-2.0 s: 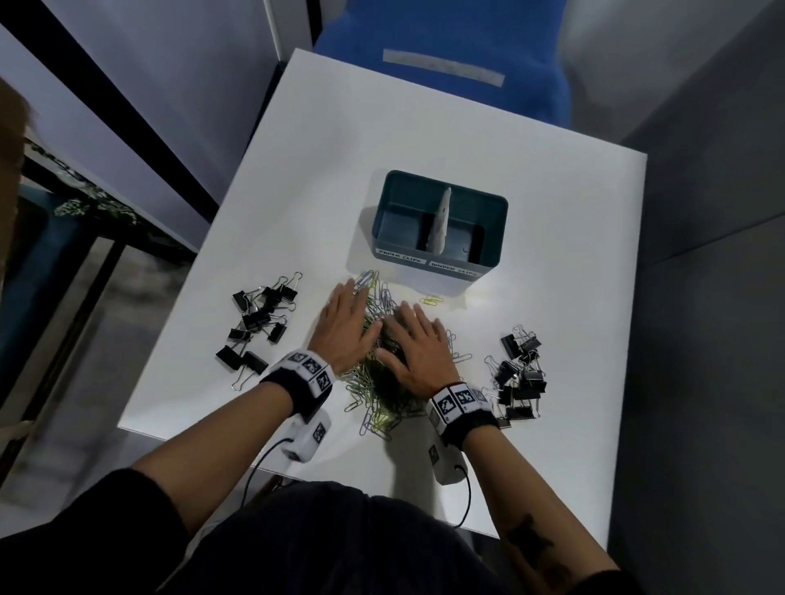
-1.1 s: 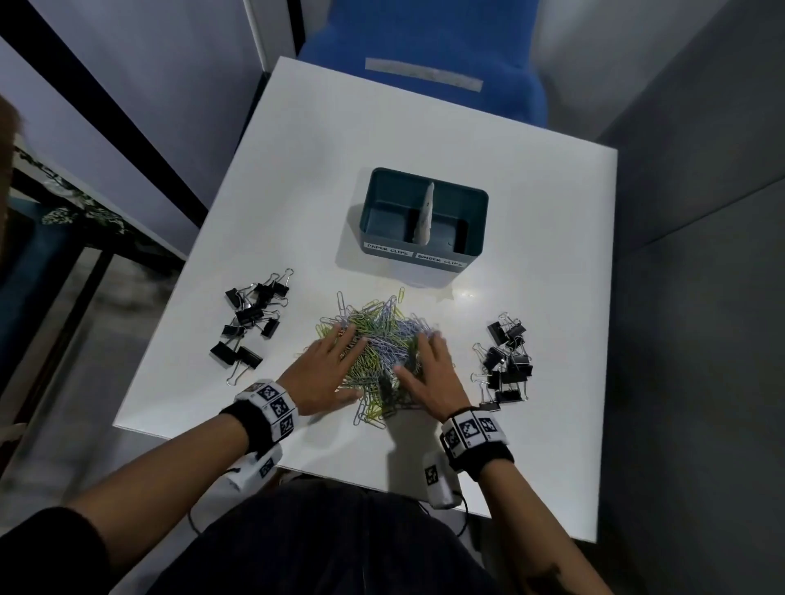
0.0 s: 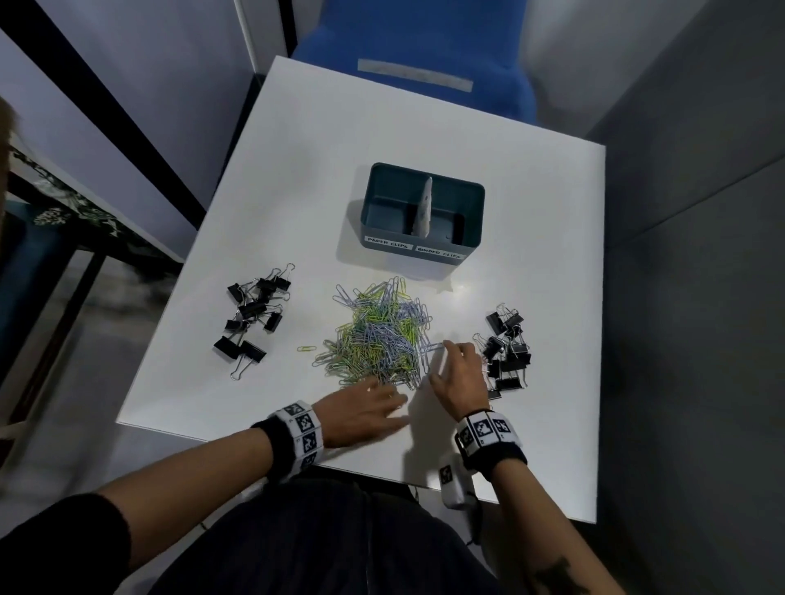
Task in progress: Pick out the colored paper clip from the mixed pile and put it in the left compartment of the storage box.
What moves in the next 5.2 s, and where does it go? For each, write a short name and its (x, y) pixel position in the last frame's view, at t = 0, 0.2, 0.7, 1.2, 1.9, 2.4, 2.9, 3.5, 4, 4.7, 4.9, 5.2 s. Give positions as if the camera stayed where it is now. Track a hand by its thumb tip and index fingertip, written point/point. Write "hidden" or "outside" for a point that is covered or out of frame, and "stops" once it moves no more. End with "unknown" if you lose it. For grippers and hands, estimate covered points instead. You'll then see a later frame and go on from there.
pile of colored paper clips: (378, 336) (378, 334) (375, 334) (383, 331) (384, 317) (385, 326) (383, 334) stops
left hand: (379, 427)/(399, 414) (366, 413)/(380, 405) (356, 411)/(339, 329) (358, 392)/(361, 319) (366, 361)/(382, 328) (370, 324)/(375, 327) (409, 193)/(412, 183) (356, 285)/(338, 263) (380, 343)/(386, 304) (393, 278)/(394, 281) (408, 204)/(411, 201) (399, 204)/(402, 192)
right hand: (430, 372)/(443, 345) (414, 373)/(418, 355) (391, 408)/(416, 331) (401, 377)/(419, 325) (411, 354)/(410, 330) (420, 349)/(413, 344) (436, 301)/(427, 298) (408, 216)/(416, 204) (393, 340)/(393, 298) (418, 320)/(406, 314) (423, 314)/(415, 307) (428, 250)/(421, 244)

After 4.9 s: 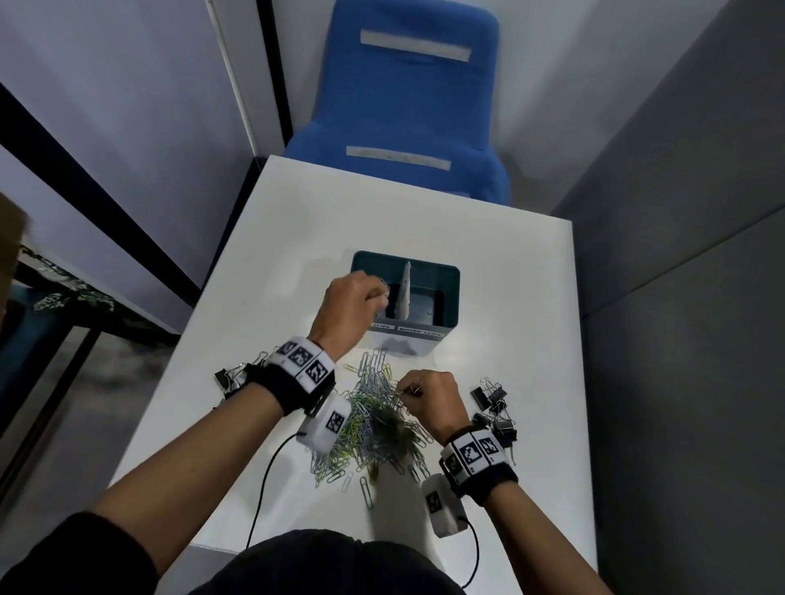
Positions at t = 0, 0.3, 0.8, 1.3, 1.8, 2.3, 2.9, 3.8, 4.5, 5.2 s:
left hand: (385, 297)/(387, 294) (377, 295)/(380, 283) (349, 391)/(341, 356) (389, 425)/(395, 373) (368, 412)/(380, 397) (384, 381)/(385, 381) (390, 285)/(387, 268) (330, 413)/(316, 384) (325, 471)/(314, 398) (330, 463)/(318, 448)
right hand: (405, 398)/(396, 392) (404, 341)/(397, 336) (381, 303)/(378, 288) (404, 462)/(413, 398) (402, 424)/(400, 399) (413, 411)/(406, 408) (408, 366)/(409, 371) (416, 416)/(421, 388) (392, 485)/(408, 404) (373, 488)/(386, 471)

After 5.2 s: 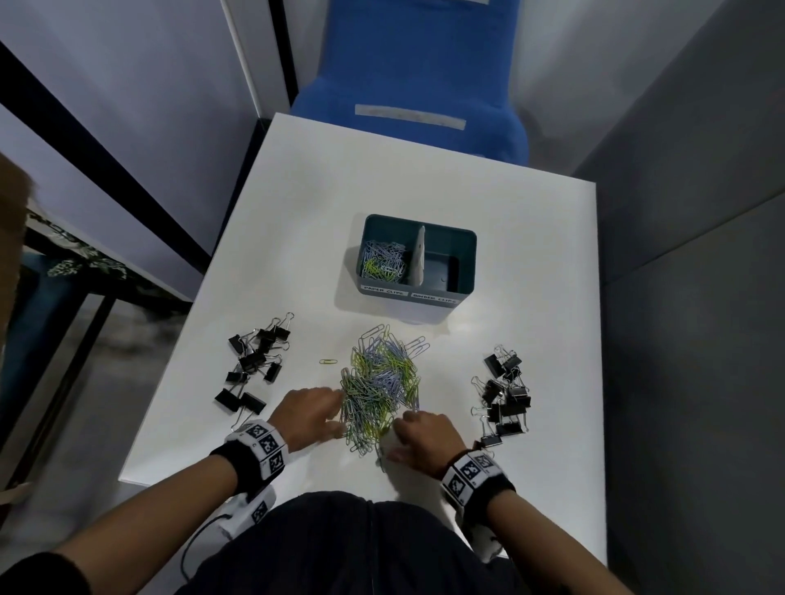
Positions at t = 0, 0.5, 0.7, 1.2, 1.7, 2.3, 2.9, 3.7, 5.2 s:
pile of colored paper clips: (377, 386) (379, 385) (382, 381) (386, 374) (380, 381) (380, 381) (384, 378) stops
left hand: (345, 426)/(333, 412) (362, 440)/(352, 364) (370, 438)/(373, 360) (368, 392)/(371, 380) (393, 311)/(398, 307) (354, 332)/(359, 313) (372, 411)/(370, 358) (382, 362)/(381, 358) (353, 428)/(356, 375)
right hand: (387, 450)/(400, 434) (401, 449)/(411, 400) (407, 432)/(407, 371) (409, 394)/(402, 381) (416, 383)/(407, 383) (408, 247)/(404, 236) (408, 413)/(397, 353) (418, 378)/(407, 373) (427, 435)/(433, 408)

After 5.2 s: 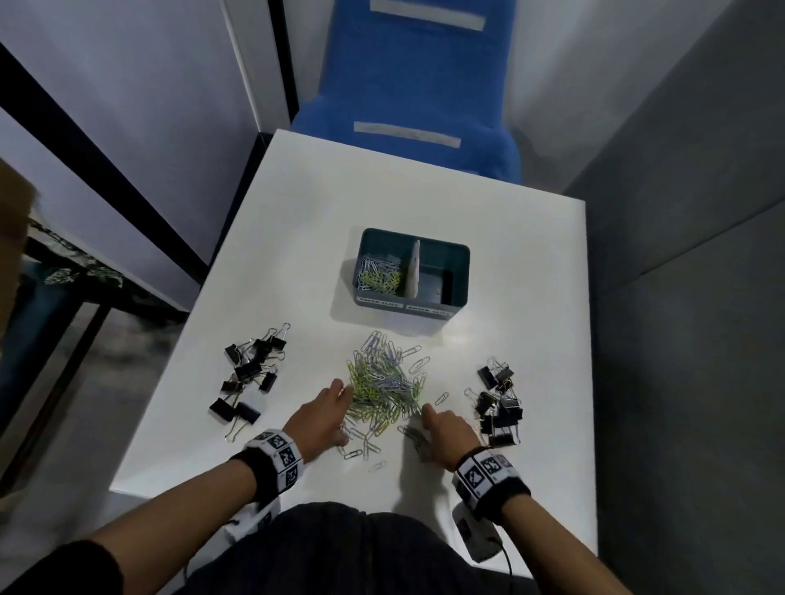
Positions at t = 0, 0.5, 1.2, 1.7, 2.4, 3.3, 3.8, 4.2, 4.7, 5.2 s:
left hand: (347, 439)/(351, 386) (350, 444)/(343, 421) (357, 420)/(346, 410) (358, 431)/(345, 361) (369, 391)/(367, 384) (378, 276)/(378, 271) (362, 390)/(354, 350) (362, 411)/(372, 373) (361, 399)/(368, 387) (395, 317)/(398, 303)
right hand: (421, 446)/(427, 419) (412, 415)/(420, 394) (381, 475)/(400, 408) (391, 425)/(430, 358) (400, 399)/(397, 389) (405, 326)/(403, 323) (395, 301)/(397, 286) (406, 409)/(394, 367) (407, 391)/(401, 388) (416, 392)/(414, 394)

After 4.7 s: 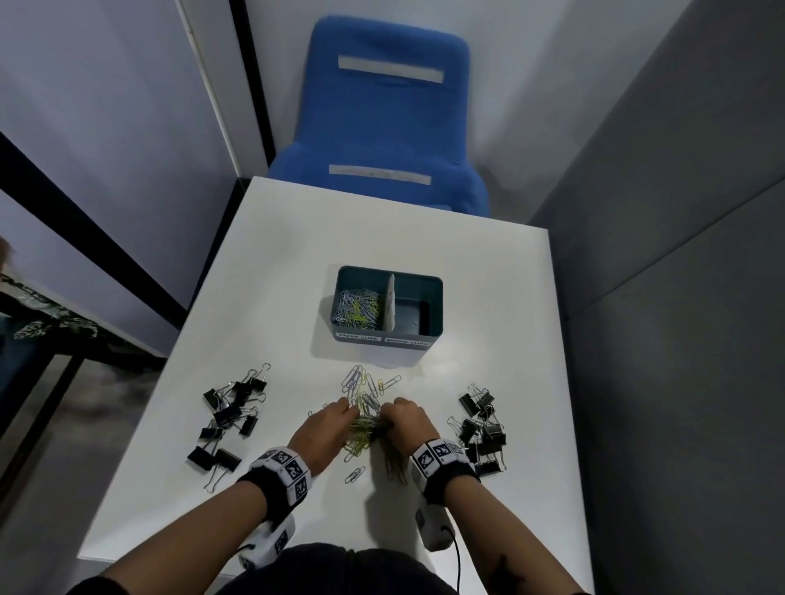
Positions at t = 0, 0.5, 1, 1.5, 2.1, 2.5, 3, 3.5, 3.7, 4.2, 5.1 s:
left hand: (344, 436)/(351, 423) (372, 351)/(374, 337) (344, 323)/(350, 321) (369, 411)/(360, 368) (332, 437)/(326, 396) (347, 468)/(343, 403) (345, 441)/(361, 415) (349, 387)/(356, 387) (363, 321)/(366, 316) (337, 372)/(336, 359) (345, 433)/(336, 425)
right hand: (390, 425)/(384, 421) (398, 425)/(396, 427) (386, 312)/(383, 312) (392, 383)/(394, 361) (371, 441)/(374, 395) (403, 453)/(403, 414) (389, 435)/(382, 416) (396, 428)/(396, 429) (395, 418)/(394, 416) (379, 300)/(383, 300) (386, 433)/(384, 391)

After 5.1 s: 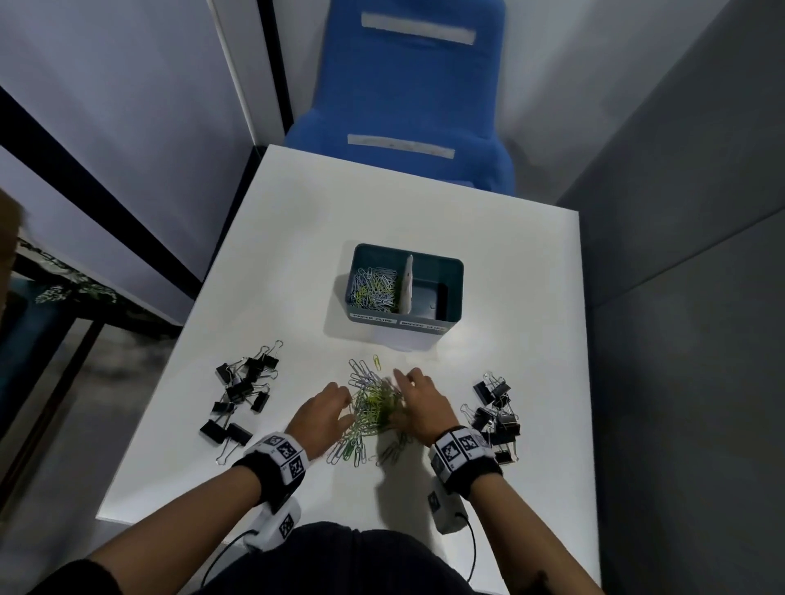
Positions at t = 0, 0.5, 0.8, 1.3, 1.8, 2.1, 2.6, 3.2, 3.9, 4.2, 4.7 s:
pile of colored paper clips: (372, 412) (375, 412) (375, 410) (380, 410) (377, 411) (375, 416) (375, 416) (385, 417) (354, 412) (379, 418) (373, 413)
left hand: (356, 415)/(348, 406) (357, 446)/(344, 439) (364, 431)/(354, 372) (365, 423)/(379, 387) (350, 406)/(356, 406) (365, 372)/(367, 376) (377, 295)/(378, 276) (379, 414)/(374, 357) (336, 434)/(325, 400) (357, 441)/(353, 396) (353, 420)/(362, 409)
right hand: (397, 417)/(397, 374) (401, 431)/(393, 408) (390, 465)/(405, 400) (388, 422)/(389, 391) (406, 409)/(398, 404) (413, 418)/(407, 416) (408, 345)/(405, 342) (394, 351)/(399, 337) (378, 439)/(370, 404) (396, 455)/(412, 401) (391, 417)/(388, 406)

